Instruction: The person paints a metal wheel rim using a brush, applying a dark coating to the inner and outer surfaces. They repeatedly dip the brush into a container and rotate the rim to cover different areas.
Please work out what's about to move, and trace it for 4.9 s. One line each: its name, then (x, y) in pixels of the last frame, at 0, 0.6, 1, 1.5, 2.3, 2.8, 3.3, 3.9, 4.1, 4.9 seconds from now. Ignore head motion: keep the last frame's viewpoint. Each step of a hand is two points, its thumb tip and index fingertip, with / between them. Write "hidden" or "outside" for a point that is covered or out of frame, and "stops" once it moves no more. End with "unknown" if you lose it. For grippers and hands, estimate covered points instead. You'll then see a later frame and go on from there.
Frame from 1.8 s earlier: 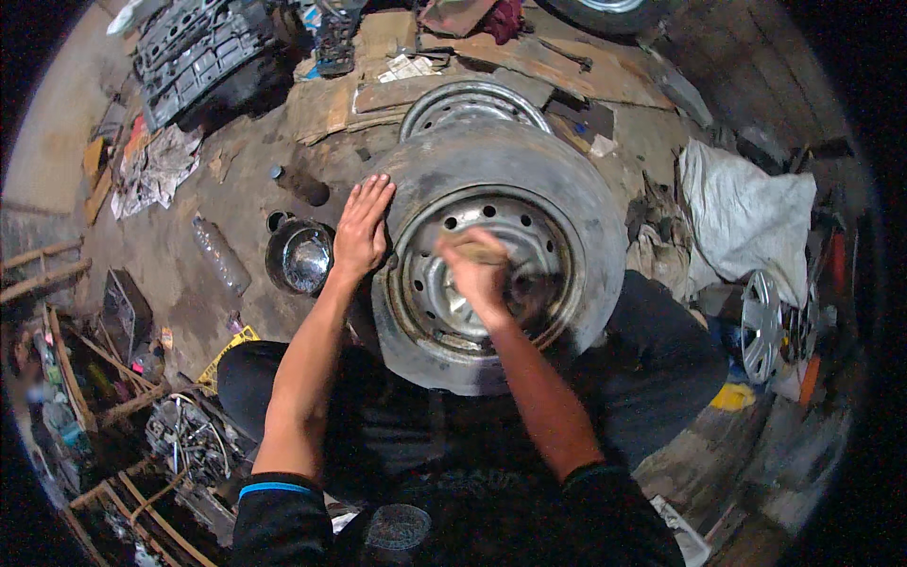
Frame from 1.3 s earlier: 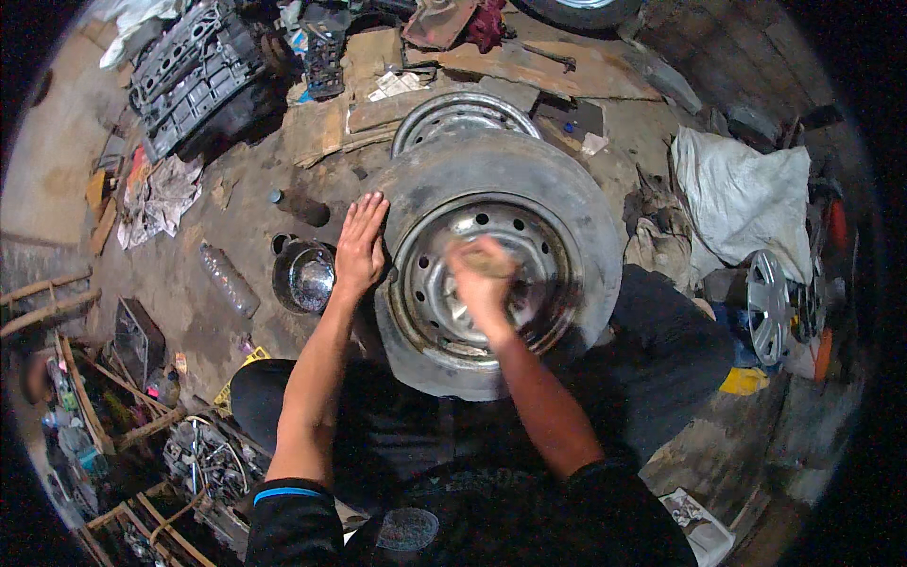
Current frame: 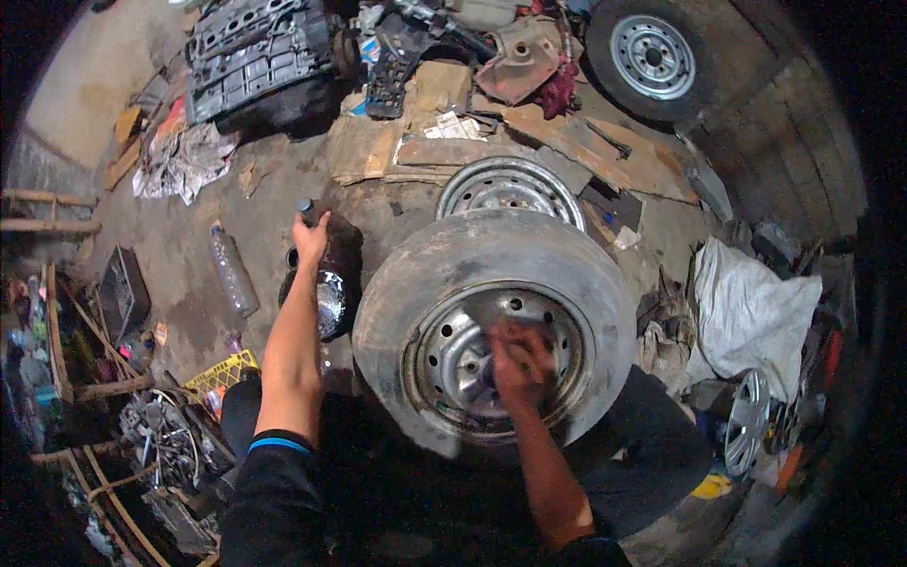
paintbrush with wooden handle: (510, 342) (517, 336) (557, 324) (561, 324) (506, 337) (519, 328) (471, 356) (518, 334) (491, 351) (483, 343)
dark plastic bottle with blue cap: (325, 231) (401, 325) (437, 392) (411, 377) (320, 283) (308, 246) (329, 213) (342, 238) (333, 241) (341, 248)
left hand: (322, 213)/(308, 211) (371, 224)/(376, 255) (469, 323)/(462, 347) (458, 310)/(439, 329) (324, 237)/(308, 225) (309, 210)/(287, 201) (336, 200)/(318, 191) (341, 231)/(321, 220) (333, 240)/(310, 236) (395, 259)/(378, 244)
right hand: (489, 339)/(495, 333) (511, 326)/(521, 336) (557, 315)/(563, 325) (563, 316)/(567, 326) (485, 318)/(493, 327) (500, 316)/(504, 327) (460, 344)/(470, 348) (496, 325)/(510, 325) (478, 333)/(489, 335) (452, 339)/(461, 343)

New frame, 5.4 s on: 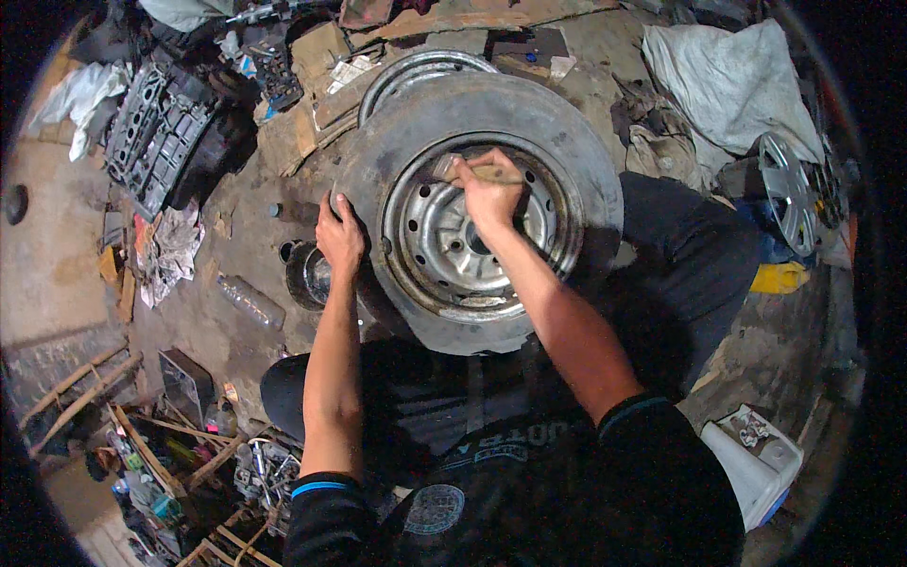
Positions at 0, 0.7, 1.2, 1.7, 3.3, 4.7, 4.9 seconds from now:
paintbrush with wooden handle: (473, 172) (462, 201) (484, 191) (462, 206) (478, 181) (486, 181) (487, 166)
right hand: (448, 167)/(459, 176) (443, 188)/(455, 199) (466, 179)/(477, 191) (448, 190)/(457, 194) (453, 182)/(466, 189) (465, 172)/(478, 179) (474, 165)/(490, 173)

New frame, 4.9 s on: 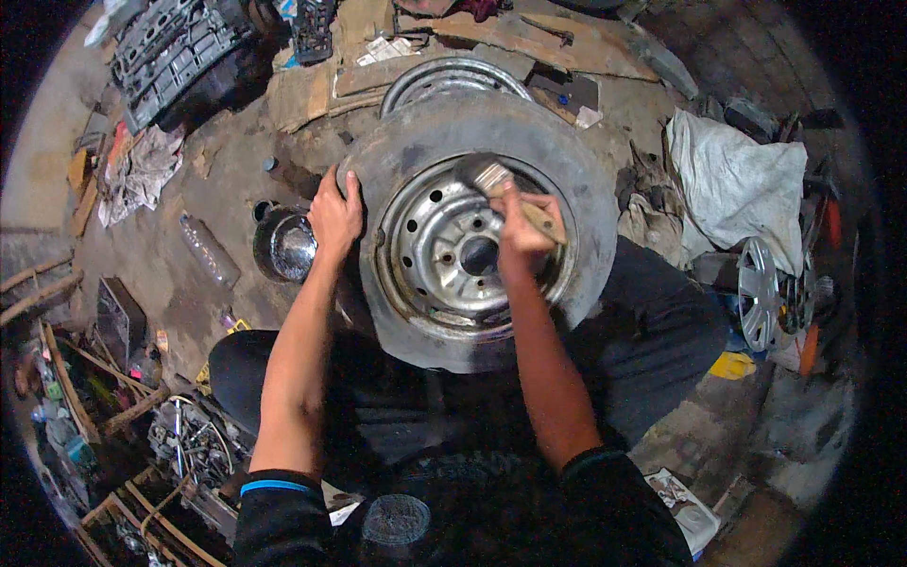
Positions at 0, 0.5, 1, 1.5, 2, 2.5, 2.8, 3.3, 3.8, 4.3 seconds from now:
paintbrush with wooden handle: (510, 194) (511, 197) (496, 193) (511, 190) (486, 190) (521, 187) (505, 187) (516, 186) (492, 190) (510, 189)
right hand: (499, 189)/(510, 202) (498, 187)/(507, 198) (494, 185)/(505, 195) (495, 188)/(507, 196) (486, 184)/(501, 189) (508, 183)/(519, 189) (485, 186)/(498, 191) (495, 187)/(506, 190) (479, 189)/(491, 193) (491, 187)/(500, 192)

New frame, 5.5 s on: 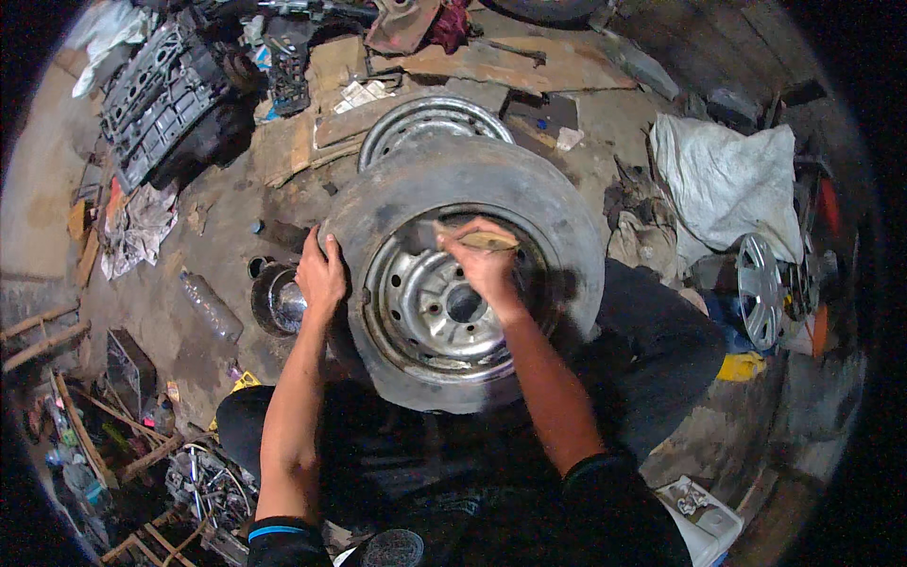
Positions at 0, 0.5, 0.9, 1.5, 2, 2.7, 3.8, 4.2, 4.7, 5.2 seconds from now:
paintbrush with wooden handle: (465, 238) (501, 229) (482, 238) (499, 225) (446, 244) (454, 241) (440, 255) (454, 248) (500, 232) (476, 238)
right hand: (449, 238)/(461, 237) (481, 226)/(489, 230) (470, 235)/(476, 237) (483, 219)/(493, 225) (443, 236)/(456, 240) (450, 240)/(462, 243) (439, 254)/(449, 254) (451, 253)/(458, 249) (481, 234)/(493, 236) (470, 233)/(481, 237)

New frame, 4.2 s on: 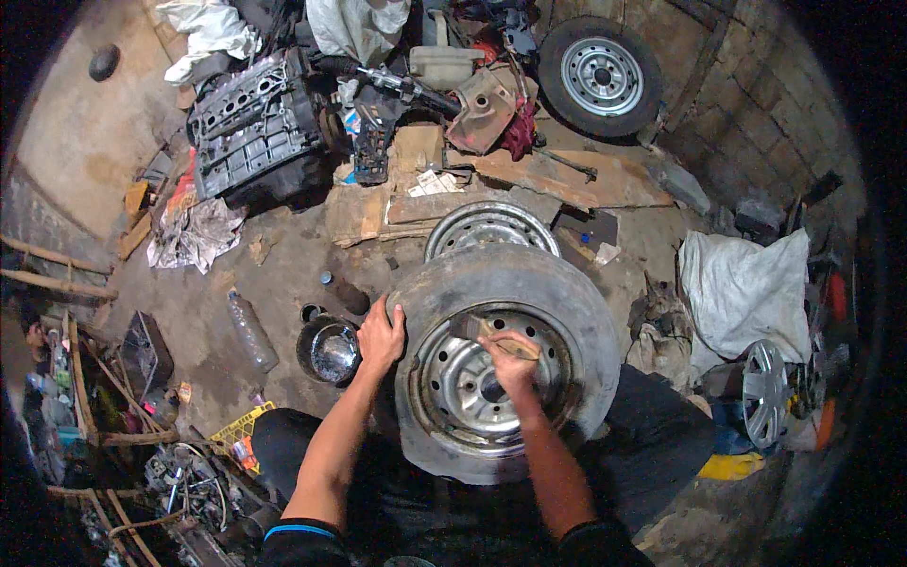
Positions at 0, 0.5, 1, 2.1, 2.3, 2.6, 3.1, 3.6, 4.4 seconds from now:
paintbrush with wooden handle: (495, 337) (535, 329) (515, 332) (505, 326) (528, 330) (534, 323) (495, 332) (535, 325) (506, 337)
right hand: (492, 341)/(498, 339) (520, 329)/(529, 332) (511, 327)/(519, 331) (497, 314)/(511, 325) (508, 314)/(520, 327) (515, 307)/(526, 322) (489, 319)/(499, 332) (519, 308)/(527, 324) (481, 324)/(491, 337)

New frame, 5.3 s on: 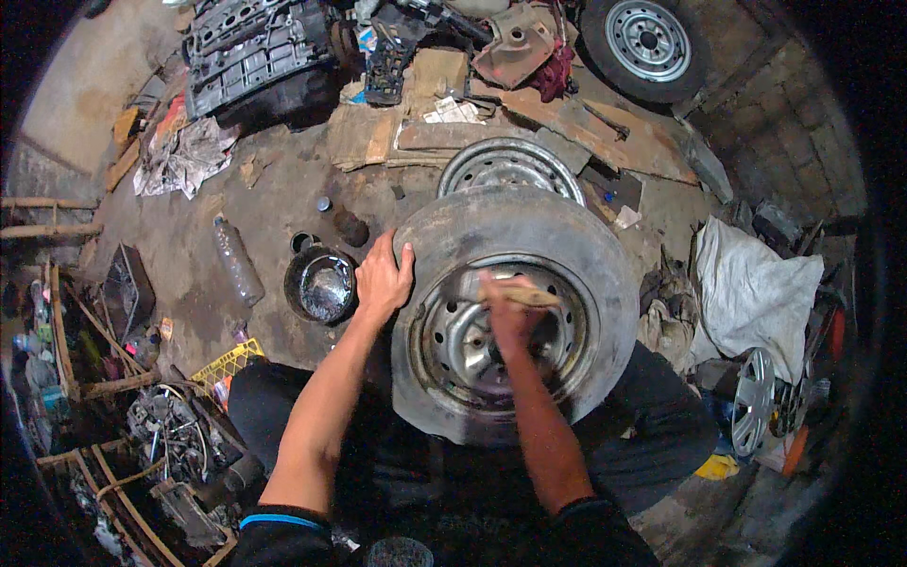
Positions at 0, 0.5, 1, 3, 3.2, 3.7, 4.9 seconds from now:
paintbrush with wooden handle: (502, 291) (477, 309) (486, 318) (485, 291) (487, 278) (533, 279) (517, 298)
right hand: (482, 277)/(492, 293) (468, 290)/(480, 302) (461, 310)/(469, 317) (457, 288)/(466, 296) (464, 275)/(475, 287) (501, 269)/(509, 279) (499, 279)/(503, 289)

